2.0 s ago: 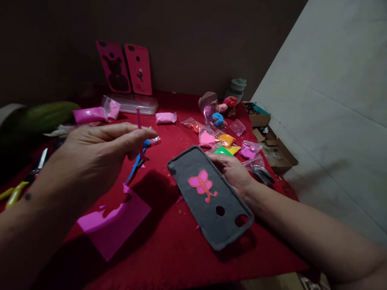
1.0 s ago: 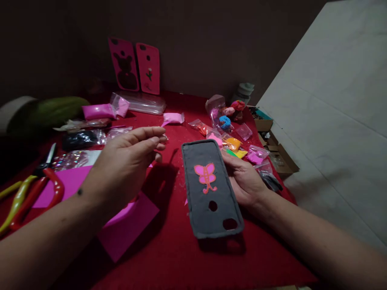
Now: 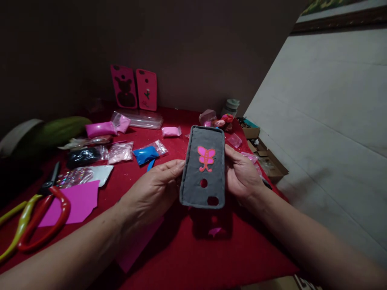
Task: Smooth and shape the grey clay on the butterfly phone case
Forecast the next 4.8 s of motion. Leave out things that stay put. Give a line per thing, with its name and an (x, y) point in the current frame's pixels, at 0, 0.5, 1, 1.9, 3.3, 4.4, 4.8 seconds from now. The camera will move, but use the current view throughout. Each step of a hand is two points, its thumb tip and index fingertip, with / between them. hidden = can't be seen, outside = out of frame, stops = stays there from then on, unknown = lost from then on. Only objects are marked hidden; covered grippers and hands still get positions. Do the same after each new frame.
grey clay-covered butterfly phone case: (204, 167) (193, 156) (195, 154) (198, 156) (190, 195) (190, 155) (192, 179)
left hand: (190, 166)/(200, 166) (182, 154)/(190, 154) (181, 153)/(191, 155) (182, 157)/(186, 165) (182, 174)/(175, 183) (186, 157)/(188, 154) (189, 172)/(193, 169)
right hand: (219, 145)/(215, 139) (214, 163)/(208, 157) (210, 164)/(206, 157) (212, 157)/(205, 152) (225, 172)/(216, 170) (209, 166)/(205, 153) (204, 167)/(195, 166)

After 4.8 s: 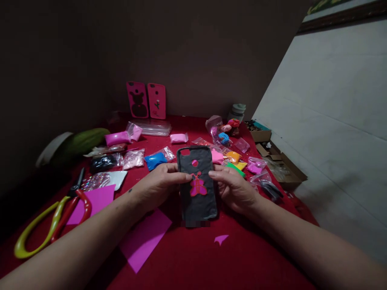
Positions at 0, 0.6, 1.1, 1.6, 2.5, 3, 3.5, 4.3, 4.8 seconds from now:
grey clay-covered butterfly phone case: (197, 184) (200, 183) (199, 180) (199, 181) (194, 180) (191, 184) (197, 184) (211, 216) (212, 232)
left hand: (194, 178)/(198, 174) (194, 176)/(201, 172) (192, 173)/(199, 167) (193, 174)/(200, 167) (190, 176)/(197, 168) (188, 177)/(196, 167) (194, 177)/(200, 168) (188, 161)/(196, 166) (192, 169)/(195, 169)
right hand: (208, 173)/(200, 171) (218, 163)/(214, 161) (218, 166)/(214, 163) (217, 168)/(213, 166) unknown

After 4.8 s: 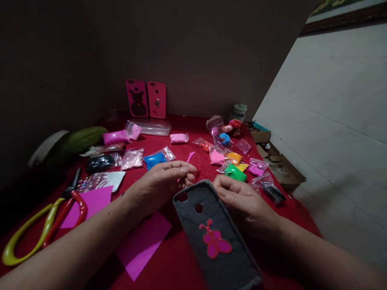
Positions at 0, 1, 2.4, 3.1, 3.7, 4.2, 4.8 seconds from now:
grey clay-covered butterfly phone case: (215, 238) (228, 218) (221, 195) (213, 195) (212, 197) (216, 198) (213, 197)
thin pink sculpting tool: (186, 167) (187, 167) (192, 171) (185, 169) (188, 170) (181, 165) (190, 177)
left hand: (193, 170)/(197, 171) (191, 169)/(195, 180) (196, 174)/(194, 186) (198, 180)/(192, 193) (199, 185)/(191, 197) (191, 171)/(187, 186) (200, 175)/(197, 191)
right hand: (216, 189)/(222, 199) (217, 172)/(209, 176) (230, 163)/(223, 161) (230, 164)/(229, 166) (227, 166)/(226, 169) (223, 166)/(217, 163) (221, 167)/(214, 165)

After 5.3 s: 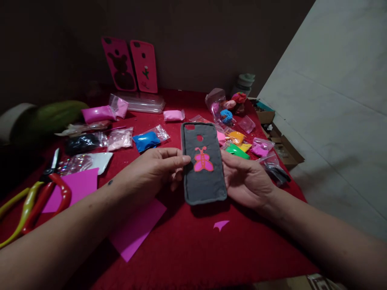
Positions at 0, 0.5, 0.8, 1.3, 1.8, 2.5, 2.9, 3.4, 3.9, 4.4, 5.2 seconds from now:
grey clay-covered butterfly phone case: (203, 163) (211, 154) (211, 153) (212, 152) (212, 152) (212, 152) (213, 151) stops
thin pink sculpting tool: (183, 161) (183, 163) (183, 165) (184, 169) (184, 168) (186, 170) (186, 172) (186, 168) (189, 165) (190, 157) (188, 153)
left hand: (195, 159)/(191, 166) (194, 170)/(196, 170) (194, 175)/(195, 171) (195, 181)/(194, 176) (197, 179)/(193, 175) (199, 182)/(194, 179) (204, 190)/(201, 183) (205, 186)/(198, 179) (214, 188)/(205, 181) (213, 186)/(204, 180) (215, 187)/(204, 172)
right hand: (220, 156)/(207, 148) (217, 170)/(211, 139) (217, 171)/(210, 139) (218, 172)/(212, 141) (217, 171)/(211, 141) (217, 171)/(213, 146) (218, 169)/(214, 135) (216, 166)/(215, 135) (214, 169)/(218, 136) (214, 169)/(217, 135) (212, 167)/(214, 139)

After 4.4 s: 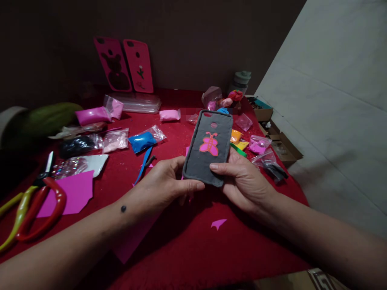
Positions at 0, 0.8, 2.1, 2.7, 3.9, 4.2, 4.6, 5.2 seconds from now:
thin pink sculpting tool: (186, 157) (183, 153) (168, 148) (168, 148) (177, 159) (174, 158) (174, 161) (179, 158)
left hand: (210, 185)/(201, 179) (212, 186)/(201, 172) (213, 183)/(192, 157) (211, 182)/(191, 156) (195, 175)/(192, 162) (181, 162)/(186, 155) (181, 164)/(188, 159) (186, 155)/(193, 162)
right hand: (210, 168)/(213, 134) (208, 167)/(210, 138) (205, 159)/(209, 138) (204, 160)/(206, 138) (207, 155)/(209, 143) (208, 160)/(203, 145) (212, 162)/(203, 143) (212, 174)/(197, 152)

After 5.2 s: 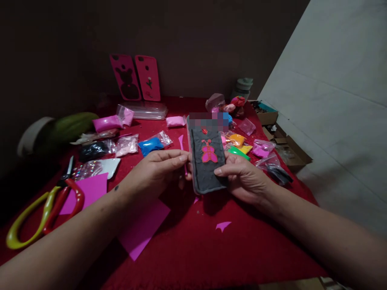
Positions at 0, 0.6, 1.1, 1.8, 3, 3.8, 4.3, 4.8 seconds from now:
grey clay-covered butterfly phone case: (207, 155) (209, 156) (210, 155) (207, 159) (202, 168) (200, 172) stops
thin pink sculpting tool: (184, 161) (188, 165) (186, 175) hidden hidden (167, 136) stops
left hand: (191, 159)/(198, 165) (199, 174)/(202, 170) (205, 193)/(199, 183) (200, 177)/(200, 181) (180, 144)/(186, 151) (174, 137)/(175, 144) (175, 139)/(180, 141) (175, 139)/(179, 145)
right hand: (215, 176)/(201, 155) (215, 173)/(207, 153) (214, 174)/(209, 154) (214, 178)/(204, 156) (214, 187)/(196, 163) (212, 192)/(198, 167) stops

